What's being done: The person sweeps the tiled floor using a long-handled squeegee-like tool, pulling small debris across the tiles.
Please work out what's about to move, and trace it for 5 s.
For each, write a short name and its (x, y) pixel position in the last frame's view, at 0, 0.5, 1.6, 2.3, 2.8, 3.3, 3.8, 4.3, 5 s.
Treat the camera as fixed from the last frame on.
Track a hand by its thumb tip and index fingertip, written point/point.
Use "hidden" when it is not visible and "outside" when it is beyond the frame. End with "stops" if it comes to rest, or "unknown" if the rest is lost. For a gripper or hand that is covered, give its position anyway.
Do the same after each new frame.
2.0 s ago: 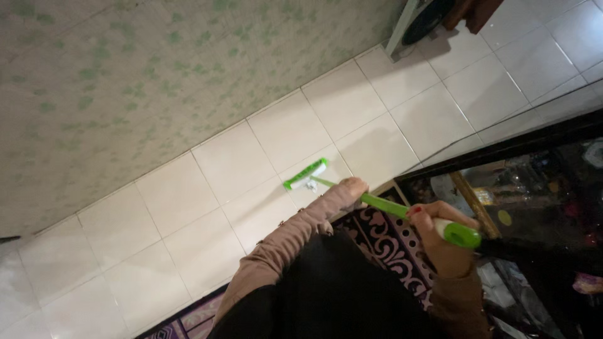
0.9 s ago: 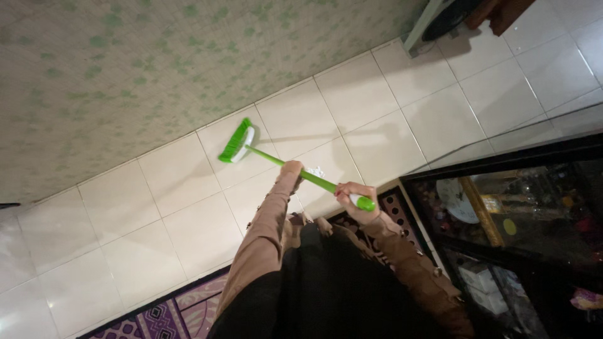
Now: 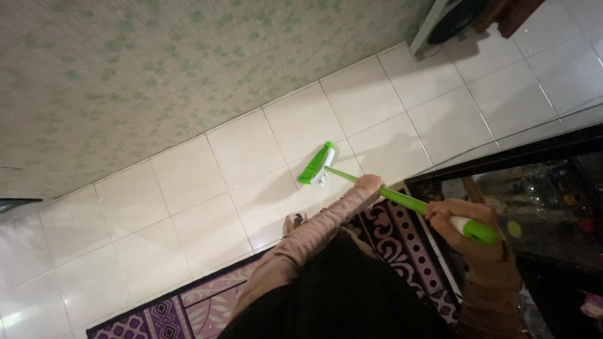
green and white long-handled broom: (387, 193) (324, 177) (343, 133) (370, 184) (371, 190) (282, 208) (334, 199) (388, 179) (331, 217)
left hand: (388, 187)/(383, 195) (326, 169)/(319, 178) (346, 137)/(347, 135) (371, 185)/(368, 188) (368, 186)/(364, 192) (283, 209)/(278, 208) (334, 195)/(329, 197) (387, 174)/(384, 179) (330, 216)/(331, 213)
right hand: (438, 216)/(434, 214) (371, 179)/(374, 176) (363, 142)/(363, 146) (402, 191)/(407, 195) (442, 212)/(437, 216) (313, 210)/(314, 211) (375, 205)/(379, 202) (444, 187)/(457, 186) (413, 215)/(407, 213)

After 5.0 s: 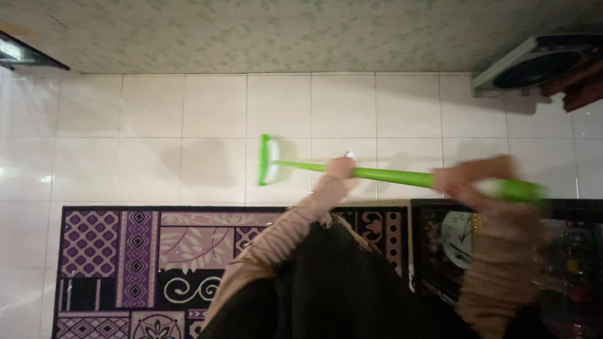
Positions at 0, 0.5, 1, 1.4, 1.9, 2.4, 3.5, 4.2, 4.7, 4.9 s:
green and white long-handled broom: (364, 173) (304, 185) (374, 176) (404, 169) (429, 178) (322, 163) (424, 187) (410, 189) (311, 170) (310, 170)
small pile of white debris: (350, 154) (350, 154) (350, 154) (348, 155) (356, 158) (356, 158) (363, 163) stops
left hand: (357, 177)/(357, 176) (302, 188)/(299, 182) (375, 177)/(370, 175) (406, 168)/(405, 166) (423, 179)/(417, 181) (318, 165)/(314, 165) (419, 190)/(412, 192) (401, 186)/(394, 187) (308, 175)/(303, 174) (307, 175)/(304, 175)
right hand: (455, 191)/(448, 188) (345, 193)/(345, 196) (428, 187)/(434, 188) (447, 177)/(453, 174) (511, 200)/(510, 208) (372, 188)/(370, 192) (480, 208)/(479, 217) (506, 243)/(493, 234) (351, 183)/(355, 189) (350, 178)/(352, 185)

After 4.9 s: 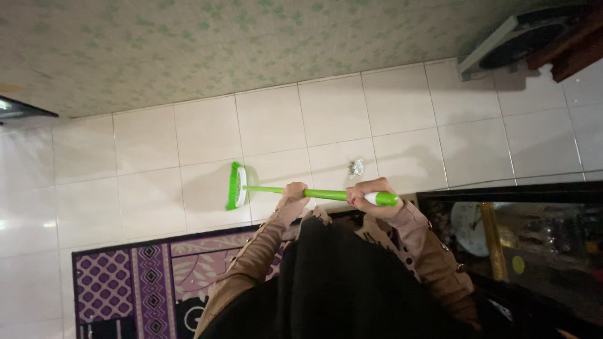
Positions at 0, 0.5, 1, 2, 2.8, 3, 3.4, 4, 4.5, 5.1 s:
green and white long-handled broom: (314, 193) (392, 182) (457, 162) (398, 166) (474, 152) (487, 146) (509, 131) (468, 131) (368, 139) (422, 127)
small pile of white debris: (356, 168) (356, 168) (356, 168) (356, 168) (356, 168) (404, 151) (408, 144) (414, 135) (418, 127) (418, 127)
left hand: (311, 195)/(308, 195) (382, 185)/(378, 189) (442, 161)/(441, 162) (379, 170)/(377, 172) (452, 156)/(450, 153) (463, 152)/(462, 151) (484, 138)/(486, 135) (436, 138)/(431, 142) (351, 145)/(348, 146) (406, 134)/(402, 138)
right hand: (356, 201)/(360, 207) (458, 188)/(461, 191) (543, 159)/(563, 170) (480, 167)/(481, 171) (575, 145)/(591, 156) (597, 139)/outside outside (602, 127)/(587, 129) (420, 145)/(424, 147) (490, 135)/(500, 124)

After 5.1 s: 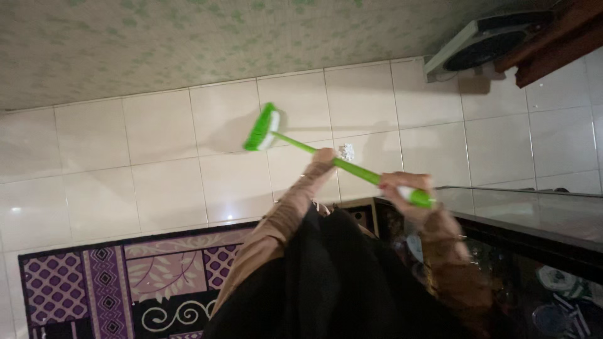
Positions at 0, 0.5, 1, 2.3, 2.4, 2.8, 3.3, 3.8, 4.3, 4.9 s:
green and white long-handled broom: (342, 164) (409, 172) (408, 174) (397, 98) (411, 98) (430, 105) (436, 143) (441, 163) (365, 113) (398, 90)
left hand: (339, 159)/(336, 162) (407, 170)/(407, 168) (400, 175)/(392, 174) (384, 108)/(383, 108) (395, 108)/(394, 108) (415, 112)/(415, 113) (422, 142)/(419, 149) (423, 171)/(420, 169) (349, 126)/(343, 125) (381, 101)/(377, 102)
right hand: (387, 194)/(393, 186) (456, 194)/(457, 203) (467, 209)/(466, 215) (447, 111)/(458, 97) (461, 108)/(476, 95) (481, 110)/(482, 117) (502, 145)/(498, 152) (522, 172)/(524, 174) (434, 107)/(431, 102) (455, 91)/(457, 91)

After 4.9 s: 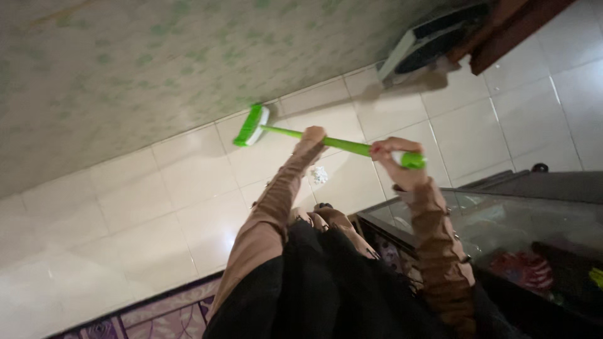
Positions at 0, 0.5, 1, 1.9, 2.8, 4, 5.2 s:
green and white long-handled broom: (332, 142) (390, 138) (396, 183) (317, 202) (363, 150) (395, 229) (307, 147)
left hand: (326, 143)/(323, 144) (382, 133)/(382, 136) (389, 171)/(387, 178) (312, 193)/(306, 194) (354, 151)/(351, 151) (386, 217)/(381, 219) (302, 149)/(297, 149)
right hand: (374, 153)/(375, 155) (438, 158)/(433, 160) (448, 209)/(443, 210) (379, 236)/(384, 230) (413, 173)/(413, 176) (460, 278)/(456, 278) (345, 159)/(344, 157)

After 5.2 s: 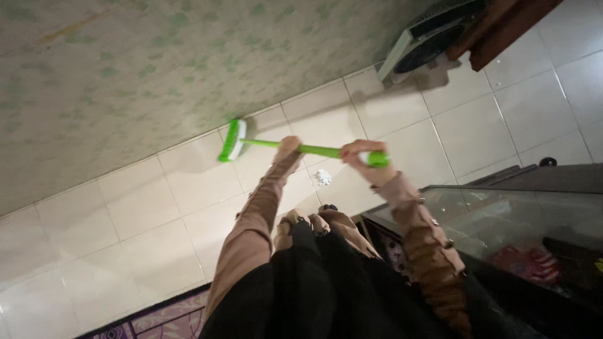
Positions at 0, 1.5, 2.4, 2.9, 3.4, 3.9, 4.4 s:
green and white long-handled broom: (308, 149) (399, 203) (355, 186) (309, 159) (336, 131) (404, 96) (443, 81)
left hand: (304, 151)/(299, 151) (390, 201)/(386, 197) (347, 188)/(346, 177) (307, 161)/(305, 168) (329, 134)/(326, 139) (388, 109)/(384, 113) (426, 98)/(424, 97)
right hand: (345, 158)/(343, 156) (459, 226)/(453, 229) (433, 193)/(435, 197) (354, 154)/(359, 158) (384, 129)/(388, 134) (477, 81)/(478, 91) (510, 72)/(507, 76)

